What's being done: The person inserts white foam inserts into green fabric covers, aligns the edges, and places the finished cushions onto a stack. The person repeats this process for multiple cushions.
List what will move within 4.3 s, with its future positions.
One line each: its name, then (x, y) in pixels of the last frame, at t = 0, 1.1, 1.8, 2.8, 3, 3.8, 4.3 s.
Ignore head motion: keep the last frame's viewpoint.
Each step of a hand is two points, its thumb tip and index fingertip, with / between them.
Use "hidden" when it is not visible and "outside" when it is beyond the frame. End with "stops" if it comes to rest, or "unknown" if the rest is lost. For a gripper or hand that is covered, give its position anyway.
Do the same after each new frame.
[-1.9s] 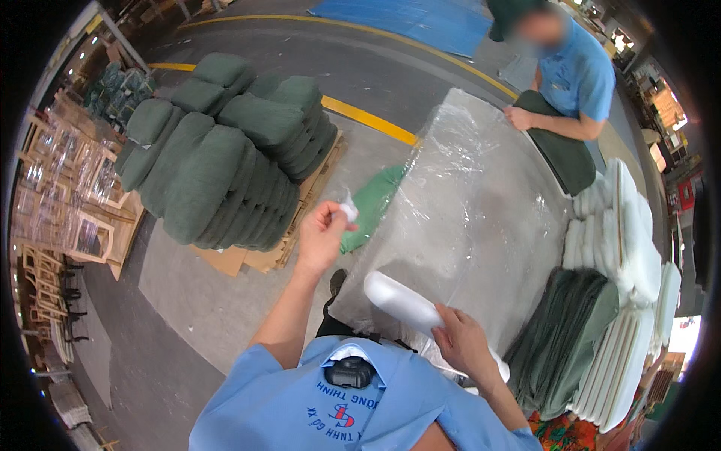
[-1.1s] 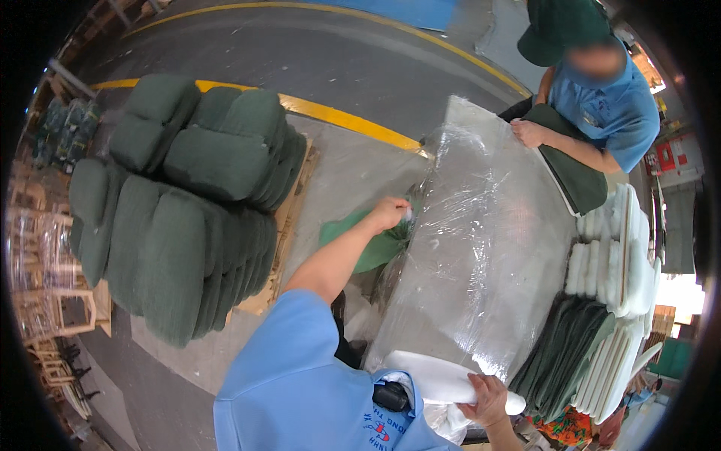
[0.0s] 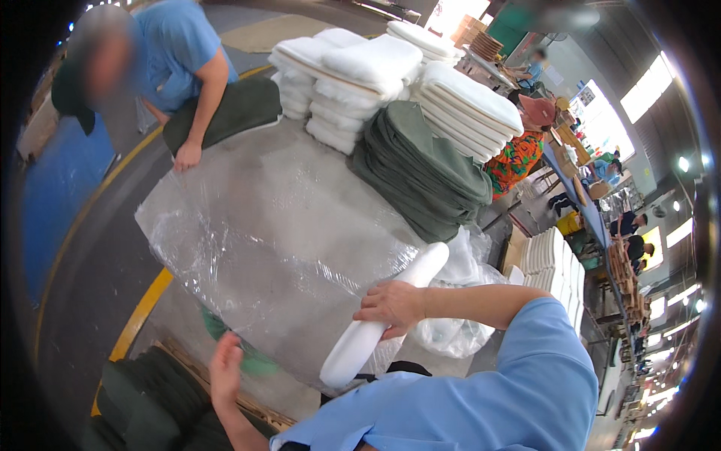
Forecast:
white foam insert: (376, 319) (424, 283) (426, 303) (433, 341) stops
green fabric cover: (434, 156) (440, 150) (489, 110) (425, 235) (400, 243) (388, 275) (441, 312)
left hand: (243, 353)/(233, 335) (385, 325)/(364, 310) (376, 338)/(367, 328) (327, 279)/(312, 261) (304, 276)/(294, 265) (357, 309)/(358, 275) (416, 298)/(414, 282)
right hand: (381, 339)/(356, 318) (400, 151)/(400, 148) (502, 88)/(500, 79) (455, 165)/(447, 150) (420, 192)/(413, 180) (410, 239)/(393, 236) (418, 270)/(374, 273)

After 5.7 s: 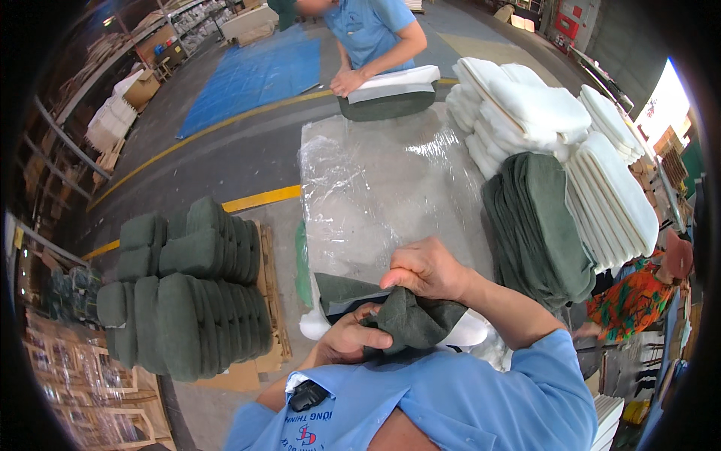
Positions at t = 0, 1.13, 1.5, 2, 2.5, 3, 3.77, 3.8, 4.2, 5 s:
white foam insert: (464, 331) (464, 331) (464, 331) (464, 331) (464, 331) (464, 331) (464, 331) (464, 331) (346, 325) (380, 317)
green fabric cover: (408, 319) (407, 294) (419, 288) (428, 322) (403, 288) (403, 290) (375, 303) stops
left hand: (381, 339)/(400, 312) (356, 300)/(402, 285) (369, 304)/(406, 282) (361, 286)/(379, 294) (331, 277)/(345, 287) (343, 312)/(358, 298) (323, 323)/(333, 322) (327, 323)/(335, 322) (332, 330)/(323, 306) (326, 327)/(324, 309)
right hand: (382, 288)/(400, 277) (459, 245)/(456, 244) (470, 260)/(465, 256) (428, 255)/(442, 264) (369, 262)/(374, 267) (344, 275)/(355, 285) (320, 283)/(325, 286) (320, 284)/(326, 286) (373, 276)/(368, 265) (464, 294)/(471, 288)

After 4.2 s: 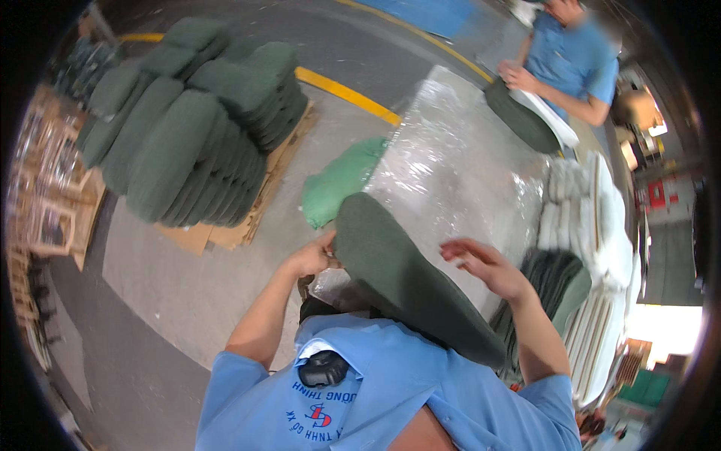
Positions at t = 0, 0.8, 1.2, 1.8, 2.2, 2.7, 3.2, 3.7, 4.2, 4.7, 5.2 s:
white foam insert: (389, 288) (399, 294) (417, 317) (510, 374) (520, 404) (492, 402) (501, 409) (490, 401) (488, 408) (484, 413) (477, 404)
green fabric cover: (406, 280) (415, 284) (423, 291) (427, 347) (450, 367) (421, 367) (418, 387) (421, 347) (412, 359) (411, 360) (417, 339)
left hand: (340, 266)/(347, 236) (334, 258)/(343, 238) (346, 259)/(351, 248) (327, 223)/(329, 216) (430, 390)/(447, 359) (422, 400)/(426, 379) (421, 410)/(418, 396) (471, 371)/(473, 368) (418, 377)/(432, 359) (427, 385)/(436, 377) (429, 364)/(430, 356)
right hand: (459, 268)/(445, 246) (503, 338)/(509, 336) (494, 370)/(501, 355) (457, 388)/(466, 379) (454, 385)/(463, 376) (427, 352)/(409, 327) (423, 365)/(415, 354) (434, 365)/(428, 364) (434, 374)/(429, 370) (407, 366)/(417, 356) (415, 361)/(425, 357)

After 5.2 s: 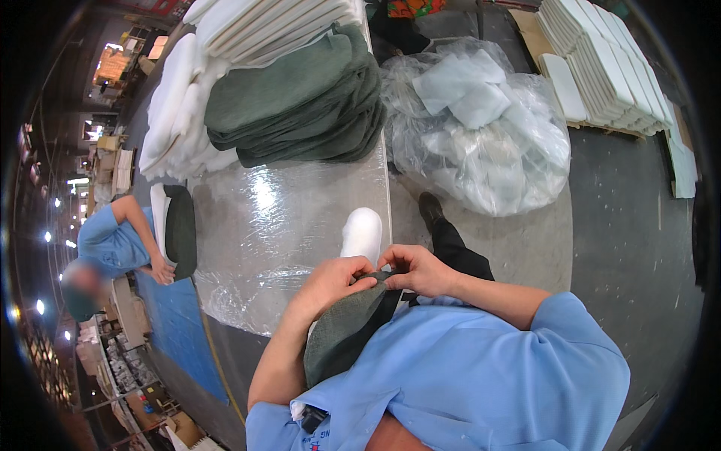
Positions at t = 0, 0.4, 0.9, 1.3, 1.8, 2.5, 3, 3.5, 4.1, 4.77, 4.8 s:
white foam insert: (360, 239) (364, 235) (362, 232) (362, 232) (360, 230) (361, 205) (364, 206) (372, 220) (381, 214) (365, 243) (365, 244)
green fabric cover: (347, 325) (338, 325) (334, 327) (332, 326) (333, 324) (336, 283) (347, 262) (359, 275) (362, 278) (374, 281) (375, 280)
left hand: (373, 282)/(369, 278) (371, 276)/(374, 283) (377, 279)/(369, 278) (374, 275)/(362, 274) (376, 273)/(366, 268) (366, 228)/(361, 227) (371, 216)/(370, 229) (373, 218)/(371, 233) (381, 211)/(372, 220) (395, 207)/(388, 217) (395, 207)/(390, 216)
right hand: (385, 285)/(377, 272) (390, 284)/(385, 284) (378, 280)/(377, 277) (380, 278)/(384, 282) (378, 281)/(377, 281) (370, 233)/(374, 230) (375, 216)/(377, 223) (378, 225)/(380, 237) (387, 212)/(387, 221) (391, 204)/(381, 212) (391, 203)/(380, 212)

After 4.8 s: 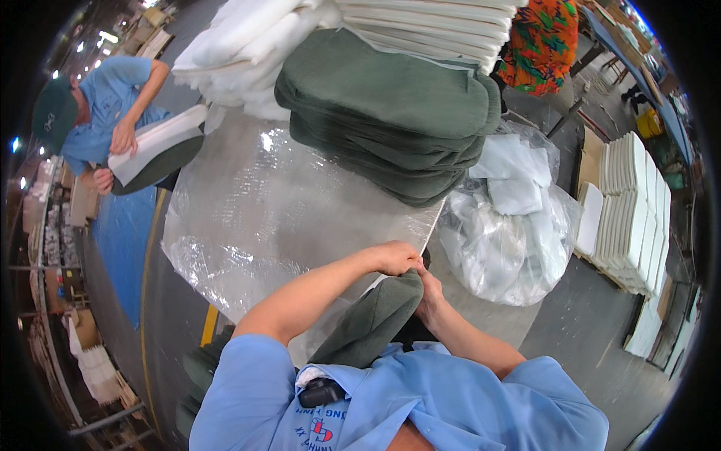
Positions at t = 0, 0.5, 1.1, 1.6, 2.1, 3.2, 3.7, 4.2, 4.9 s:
white foam insert: (374, 284) (392, 292) (391, 283) (405, 272) (403, 272) (303, 292) (334, 284) (380, 264) (385, 256)
green fabric cover: (368, 322) (383, 331) (375, 338) (372, 333) (367, 336) (300, 288) (341, 289) (376, 320) (367, 325)
left hand: (422, 268)/(411, 271) (425, 267)/(424, 269) (379, 299)/(370, 303) (384, 289)/(382, 287) (343, 318)/(341, 321) (294, 334)/(297, 325) (315, 254)/(323, 258) (352, 291)/(348, 292) (383, 274)/(376, 274)
right hand: (417, 259)/(402, 261) (424, 257)/(410, 268) (431, 263)/(405, 273) (428, 256)/(399, 267) (420, 258)/(393, 270) (325, 292)/(314, 266) (347, 337)/(349, 301) (442, 315)/(440, 310) (409, 281)/(410, 280)

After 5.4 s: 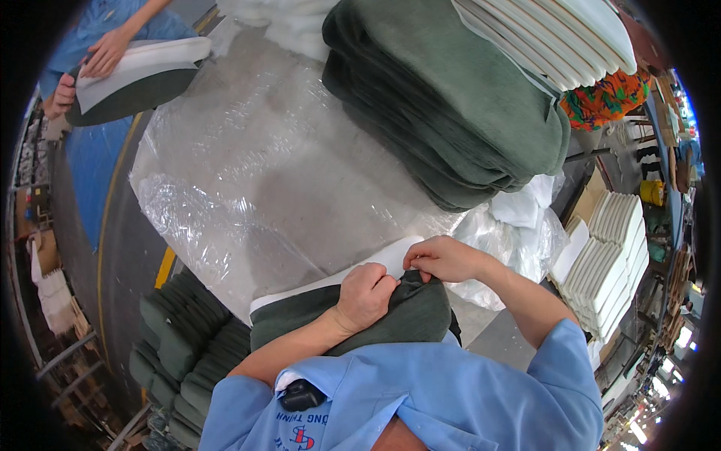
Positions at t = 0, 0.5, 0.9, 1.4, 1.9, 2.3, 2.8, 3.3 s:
white foam insert: (336, 280) (335, 282) (387, 250) (402, 248) (417, 246) (425, 255) (421, 267) (427, 267)
green fabric cover: (358, 324) (352, 323) (361, 313) (359, 306) (357, 301) (385, 315) (404, 326) (411, 322)
left hand: (396, 286)/(386, 287) (398, 292)/(387, 294) (379, 279)/(366, 268) (363, 265)/(365, 268) (366, 266)/(370, 269) (394, 285)/(385, 284) (397, 287)/(394, 286) (410, 280)/(405, 280)
right hand: (415, 266)/(414, 271) (408, 275)/(415, 278) (402, 259)/(403, 262) (387, 243)/(387, 245) (417, 266)/(413, 262) (442, 271)/(420, 266) unknown

